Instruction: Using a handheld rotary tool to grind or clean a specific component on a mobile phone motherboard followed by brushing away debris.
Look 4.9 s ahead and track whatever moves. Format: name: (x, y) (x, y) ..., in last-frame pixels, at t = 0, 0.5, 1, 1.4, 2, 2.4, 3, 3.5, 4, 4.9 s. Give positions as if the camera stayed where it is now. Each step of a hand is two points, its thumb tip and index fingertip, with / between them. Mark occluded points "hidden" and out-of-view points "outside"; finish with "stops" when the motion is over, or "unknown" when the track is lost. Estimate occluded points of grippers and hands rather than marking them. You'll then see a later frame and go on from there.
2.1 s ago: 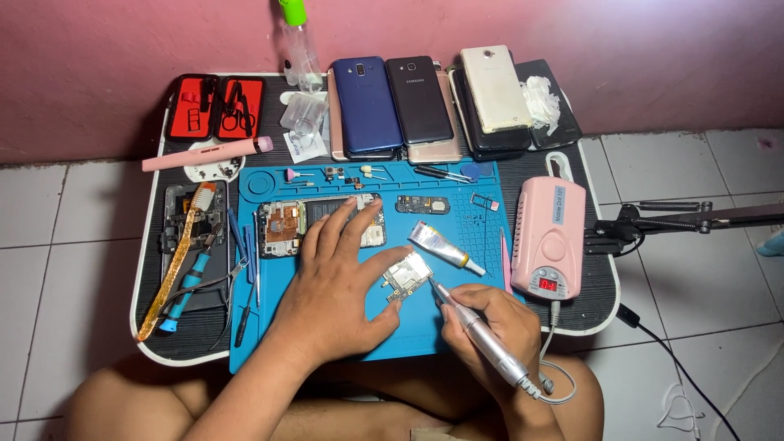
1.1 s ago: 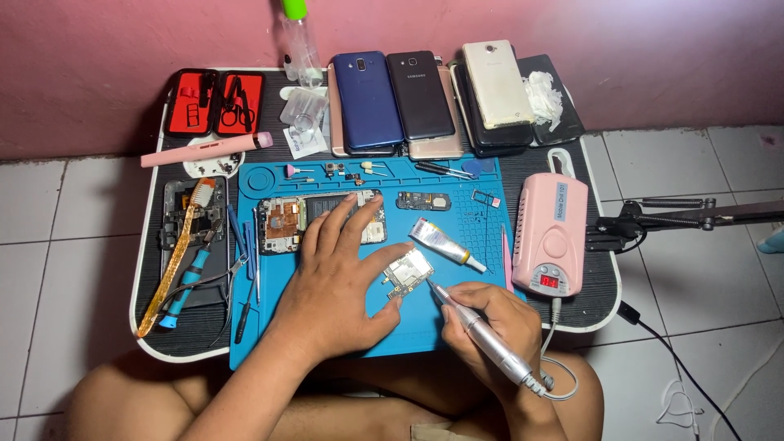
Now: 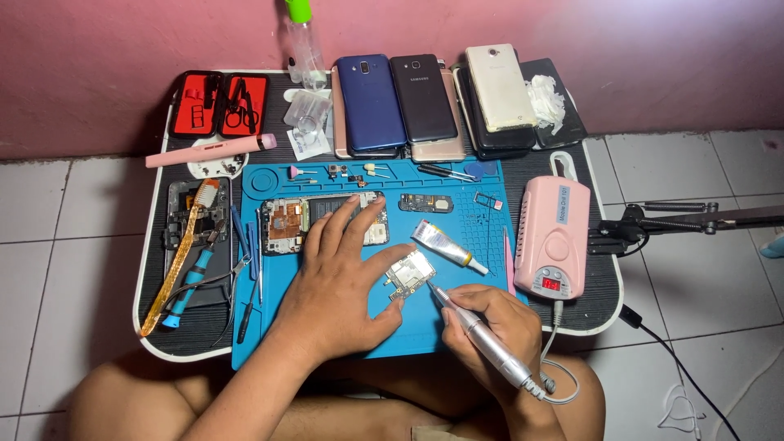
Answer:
silver handheld rotary tool: (485, 342) (483, 342) (503, 345) (552, 379) (619, 346) (610, 341) (704, 233) (624, 126) (589, 152) (590, 152)
left hand: (399, 301)/(413, 252) (399, 302)/(413, 251) (397, 303)/(413, 251) (405, 299)/(409, 278) (568, 246)/(554, 238) (580, 254)/(559, 227) (581, 287)/(560, 256) (420, 408)/(412, 368) (421, 379)/(408, 335) outside
right hand: (445, 313)/(454, 302) (444, 314)/(452, 301) (459, 319)/(464, 316) (522, 356)/(526, 336) (594, 310)/(622, 300) (581, 308)/(618, 297) (651, 208)/(671, 208) (611, 120)/(609, 151) (562, 134)/(570, 171) (570, 136)/(566, 152)

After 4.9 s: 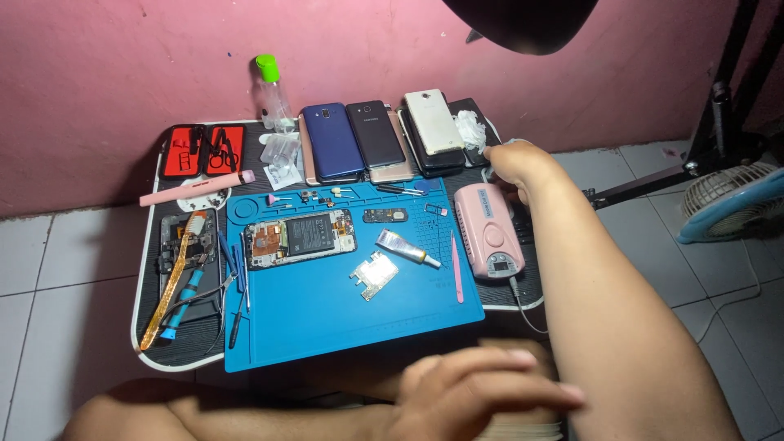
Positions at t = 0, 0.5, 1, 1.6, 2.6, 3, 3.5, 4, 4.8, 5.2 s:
orange toothbrush: (174, 279) (174, 279) (174, 279) (174, 279) (187, 261) (180, 238) (405, 271) (416, 267) (385, 314) (389, 306)
clear bottle with green cap: (273, 94) (273, 94) (273, 94) (273, 94) (273, 94) (273, 94) (273, 94) (306, 118) (323, 282) (321, 277)
right hand: (489, 149)/(489, 162) (498, 175)/(487, 189) (397, 266)/(419, 294) (396, 302)/(407, 313) (377, 304)/(370, 317) (364, 291)/(350, 294) (398, 262)/(379, 272) (410, 258)/(398, 226) (380, 302)/(353, 282) (388, 304)/(364, 281)

